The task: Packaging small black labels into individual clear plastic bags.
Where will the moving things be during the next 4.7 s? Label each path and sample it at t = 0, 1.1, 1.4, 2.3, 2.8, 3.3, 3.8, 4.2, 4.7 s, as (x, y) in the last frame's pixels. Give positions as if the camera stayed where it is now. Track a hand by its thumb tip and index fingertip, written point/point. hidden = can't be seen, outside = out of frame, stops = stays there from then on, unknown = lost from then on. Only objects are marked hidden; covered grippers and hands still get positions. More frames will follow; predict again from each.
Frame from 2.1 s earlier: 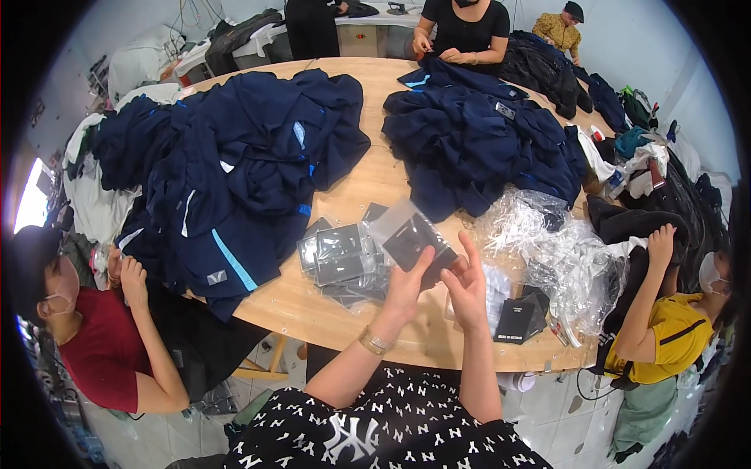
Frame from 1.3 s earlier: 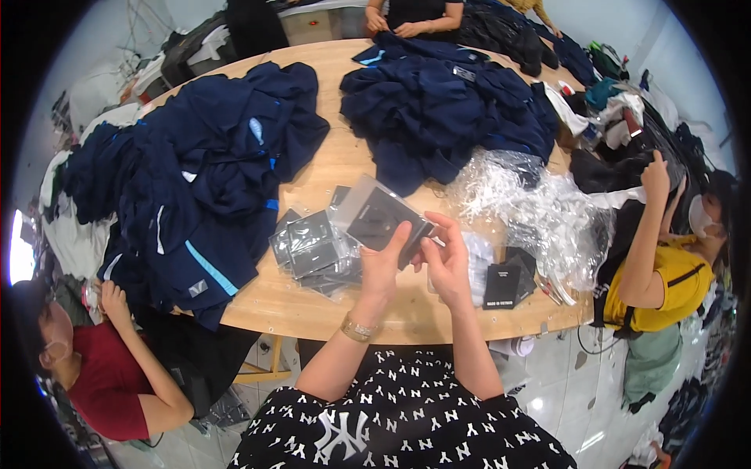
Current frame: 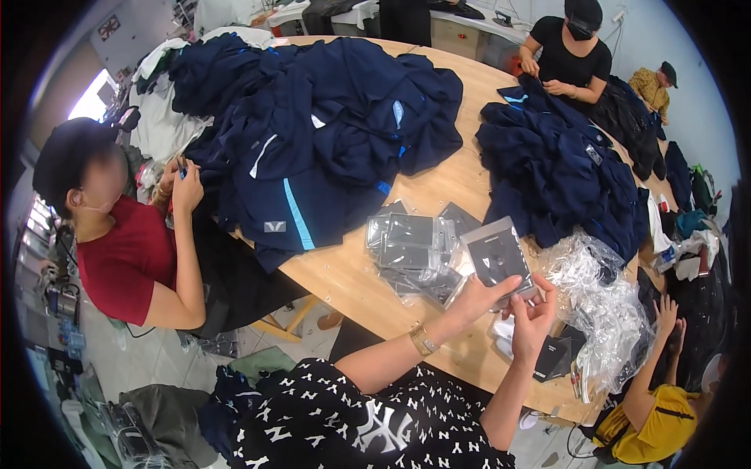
black label card: (500, 264) (509, 263) (513, 267) (468, 268) (405, 237) (420, 244) stops
small clear plastic bag: (496, 257) (509, 263) (513, 268) (467, 268) (404, 237) (421, 244) stops
small clear plastic bag: hidden hidden hidden hidden hidden hidden (515, 313) (490, 293) (490, 291)
left hand: (517, 277)/(514, 283) (512, 301)/(508, 298) (512, 306)/(508, 308) (468, 304)/(467, 306) (400, 245)/(406, 259) (417, 268)/(407, 308) (483, 317)/(473, 332) (498, 308)/(491, 323) (499, 315)/(491, 320)
right hand: (514, 296)/(534, 276) (534, 293)/(528, 301) (540, 295)/(535, 303) (489, 298)/(479, 306) (532, 348)/(551, 346) (519, 347)/(549, 338) (508, 327)/(510, 324) (496, 323)/(496, 314) (505, 323)/(506, 318)

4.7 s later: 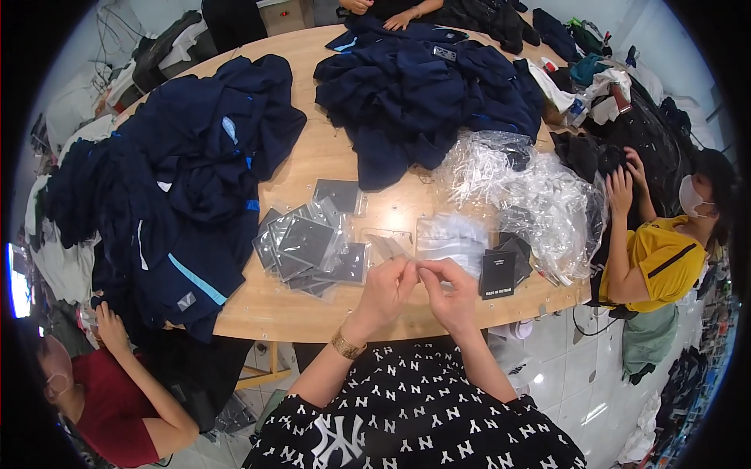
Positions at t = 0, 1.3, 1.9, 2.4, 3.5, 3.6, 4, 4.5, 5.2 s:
small clear plastic bag: (392, 249) (406, 250) (362, 241) (370, 244) (370, 242) (370, 243) (370, 244) (373, 254) (373, 242)
black label card: (498, 273) (498, 273) (498, 268) (502, 271) (445, 266) (444, 272) (450, 263) (451, 260) (456, 259)
left hand: (415, 266)/(411, 274) (406, 256)/(407, 257) (345, 234)/(353, 245) (351, 235)/(360, 247) (396, 259)/(397, 259) (394, 261)/(395, 261) (390, 256)/(392, 260) (396, 267)/(397, 262) (395, 260)/(397, 260)
right hand: (426, 270)/(423, 265) (426, 264)/(420, 271) (486, 279)/(515, 257) (510, 274)/(529, 257) (458, 267)/(458, 255) (456, 271)/(453, 253) (463, 266)/(463, 255) (466, 262)/(464, 251) (466, 267)/(470, 256)

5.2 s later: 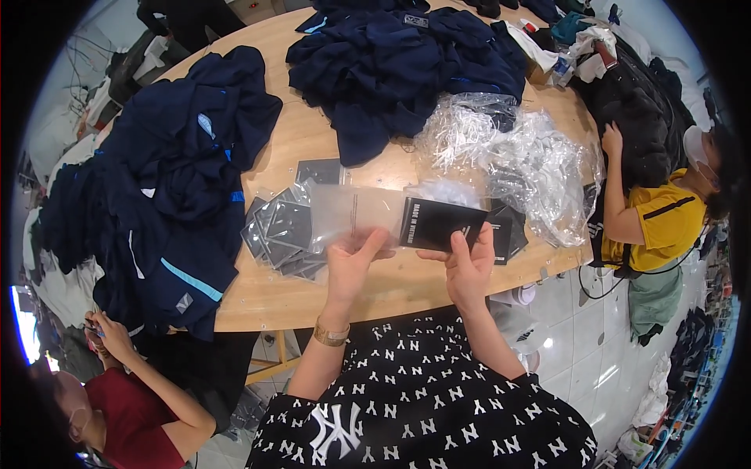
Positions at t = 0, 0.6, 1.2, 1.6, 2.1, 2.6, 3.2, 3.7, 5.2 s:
small clear plastic bag: (357, 218) (359, 208) (354, 206) (360, 210) (353, 209) (360, 208) (360, 201) (359, 198) (347, 214)
left hand: (381, 235)/(384, 235) (382, 231)/(387, 231) (376, 228)/(381, 231) (386, 233)/(390, 233) (387, 230)/(393, 225) (390, 238)/(397, 235) (384, 233)/(390, 235) (396, 235)/(395, 226) (361, 215)/(360, 208)
right hand: (456, 235)/(459, 223) (459, 233)/(463, 220) (460, 227)/(462, 217) (462, 230)/(464, 221) (453, 227)/(459, 213) (451, 227)/(454, 216) (452, 221)/(454, 209) (448, 219)/(453, 209) (437, 227)/(437, 216)

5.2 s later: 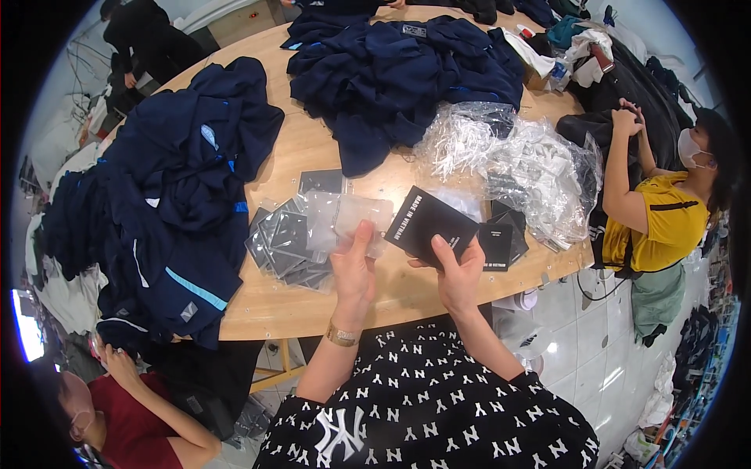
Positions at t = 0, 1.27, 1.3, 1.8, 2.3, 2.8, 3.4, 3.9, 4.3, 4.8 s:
small clear plastic bag: (350, 224) (353, 195) (353, 194) (360, 193) (361, 188) (364, 183) (327, 200) (314, 209) (333, 207) (332, 196)
black label card: (431, 227) (393, 261) (393, 260) (398, 258) (424, 242) (425, 232) (390, 230) (443, 209) (412, 219) (394, 248)
left hand: (363, 224)/(363, 218) (383, 215)/(389, 211) (384, 216)/(389, 212) (393, 223)/(394, 214) (385, 218)/(398, 210) (376, 213)/(398, 202) (350, 206)/(365, 197) (330, 204)/(335, 200) (349, 207)/(353, 203) (364, 208)/(371, 199)
right hand: (438, 235)/(438, 224) (408, 260)/(398, 245) (408, 260)/(397, 247) (409, 256)/(398, 243) (436, 233)/(440, 209) (444, 219)/(443, 194) (422, 264)/(397, 235) (463, 233)/(454, 219) (435, 237)/(444, 212) (412, 262)/(412, 226)

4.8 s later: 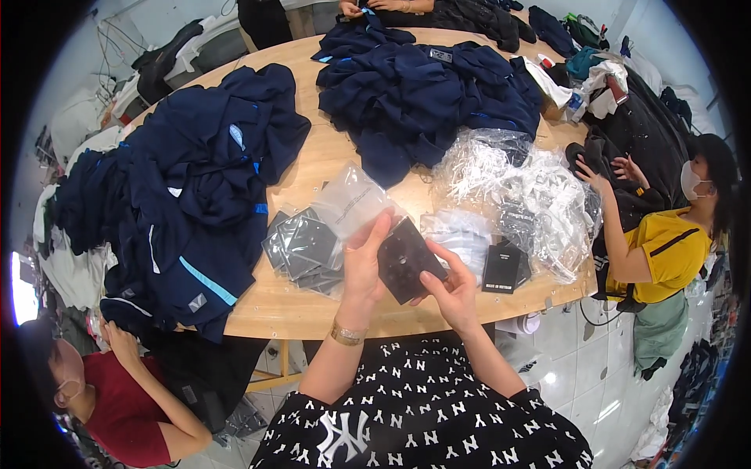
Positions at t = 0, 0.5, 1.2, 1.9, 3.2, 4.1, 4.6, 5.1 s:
small clear plastic bag: (354, 205) (353, 204) (357, 196) (385, 197) (396, 201) (373, 206) (374, 212) (364, 233)
black label card: (408, 260) (409, 258) (409, 253) (430, 252) (435, 267) (439, 245) (440, 241) (432, 247)
left hand: (384, 220)/(391, 212) (391, 221)/(398, 213) (394, 223)/(399, 214) (388, 231)/(416, 235) (405, 228)/(428, 223) (396, 219)/(395, 210) (408, 225)/(411, 219) (384, 221)/(395, 211)
right hand: (424, 275)/(427, 241) (427, 271)/(425, 237) (422, 265)/(420, 233) (455, 237)/(456, 217) (473, 263)/(438, 231) (451, 241)/(450, 221) (443, 242)/(439, 223) (435, 253)/(429, 228)

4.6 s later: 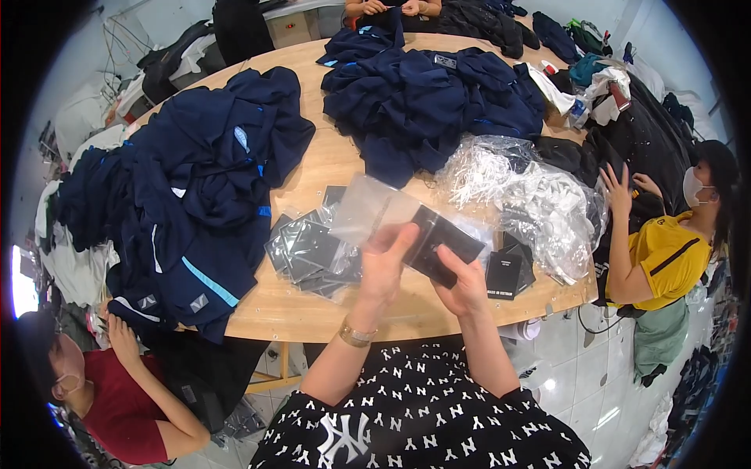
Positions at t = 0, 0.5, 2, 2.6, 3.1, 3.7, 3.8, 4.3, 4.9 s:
small clear plastic bag: (377, 217) (367, 238) (383, 231) (361, 218) (371, 225) (370, 220) (385, 212) (386, 212) (395, 214)
black label card: (441, 246) (433, 253) (409, 258) (387, 240) (396, 241) (390, 233) (400, 230) (403, 231) (406, 220)
left hand: (410, 231)/(413, 225) (387, 226)/(397, 217) (396, 250)/(405, 240) (387, 239)/(396, 233) (389, 233)/(390, 223) (401, 233)/(404, 227) (406, 233)/(411, 229) (401, 224)/(400, 218) (426, 231)/(427, 228)
right hand: (445, 247)/(441, 229) (436, 258)/(431, 233) (445, 252)/(429, 255) (420, 252)/(417, 231) (421, 264)/(424, 214) (414, 260)/(421, 209) (413, 261)/(423, 209) (431, 257)/(429, 221) (440, 238)/(444, 202)

